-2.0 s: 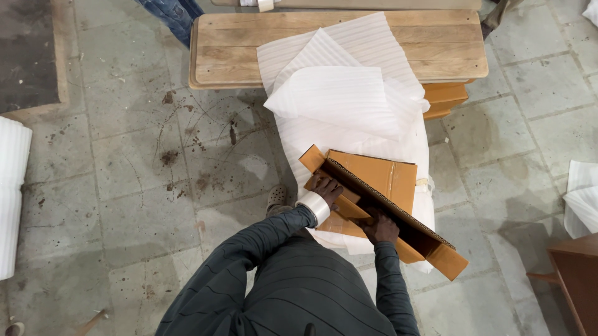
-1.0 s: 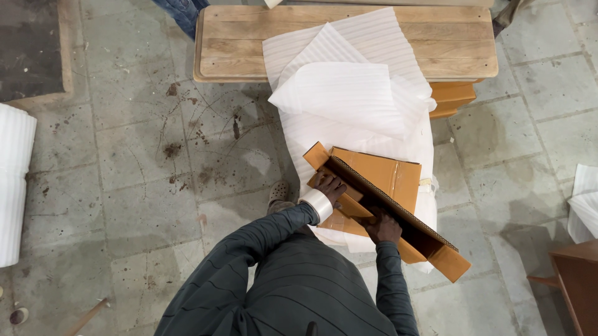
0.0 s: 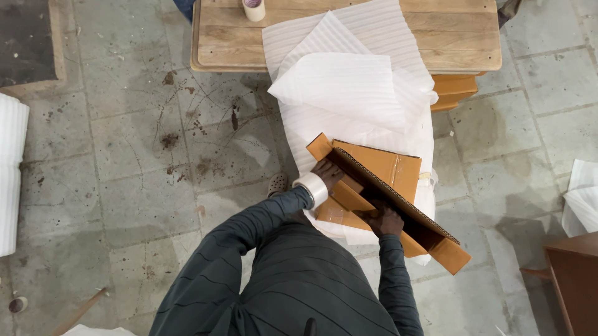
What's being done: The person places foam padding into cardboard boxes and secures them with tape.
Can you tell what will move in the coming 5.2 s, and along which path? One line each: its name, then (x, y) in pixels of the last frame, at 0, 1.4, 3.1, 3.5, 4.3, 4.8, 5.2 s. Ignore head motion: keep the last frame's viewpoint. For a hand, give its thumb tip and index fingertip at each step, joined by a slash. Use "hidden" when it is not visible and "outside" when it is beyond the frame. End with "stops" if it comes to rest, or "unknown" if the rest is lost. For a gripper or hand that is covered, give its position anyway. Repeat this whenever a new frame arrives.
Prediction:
narrow open cardboard box: (383, 202) (341, 173) (330, 155) (375, 171) (403, 187) (391, 201) (398, 202)
white foam-wrapped bundle: outside outside (206, 31) (270, 1) (507, 138) (422, 166) (429, 179)
left hand: (331, 194)/(342, 174) (347, 176)/(357, 168) (364, 171)/(369, 165) (352, 171)/(362, 165) (358, 178)/(369, 160) (357, 178)/(368, 147) (362, 182)/(368, 160)
right hand: (359, 213)/(374, 201) (263, 89)/(264, 85) (241, 71)/(249, 60) (318, 64)/(336, 35) (495, 221)/(526, 195) (464, 212)/(481, 189) (474, 219)/(488, 194)

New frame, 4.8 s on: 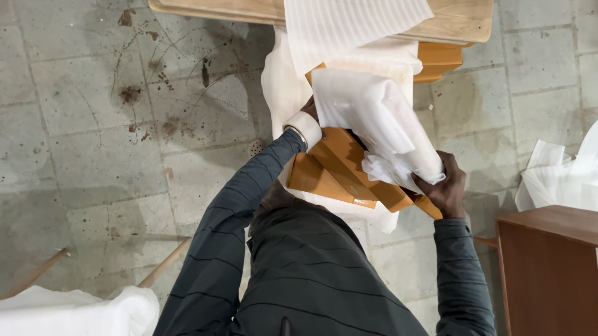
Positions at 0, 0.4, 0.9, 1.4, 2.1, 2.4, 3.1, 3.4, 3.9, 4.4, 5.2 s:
narrow open cardboard box: (353, 163) (359, 163) (364, 162) (364, 159) (362, 162) (368, 160) (365, 160) (358, 160) (358, 154) (354, 164) (369, 158)
white foam-wrapped bundle: (378, 126) (383, 139) (384, 134) (381, 130) (386, 128) (389, 127) (378, 135) (378, 130) (364, 130) (359, 132) (362, 136)
left hand: (322, 138)/(336, 106) (326, 142)/(334, 120) (328, 144)/(335, 117) (325, 146)/(333, 114) (324, 148)/(334, 118) (324, 147)/(333, 120) (315, 151)/(322, 127) (312, 156)/(318, 132) (314, 154)/(320, 133) (310, 159)/(314, 140) (321, 155)/(323, 134)
right hand: (414, 174)/(433, 152) (424, 181)/(440, 158) (424, 179)/(435, 154) (418, 172)/(428, 150) (396, 165)/(410, 132) (398, 159)/(409, 129) (380, 166)/(389, 136) (347, 150)/(346, 123) (332, 155)/(329, 135) (363, 188)/(358, 166) (351, 157)/(347, 145)

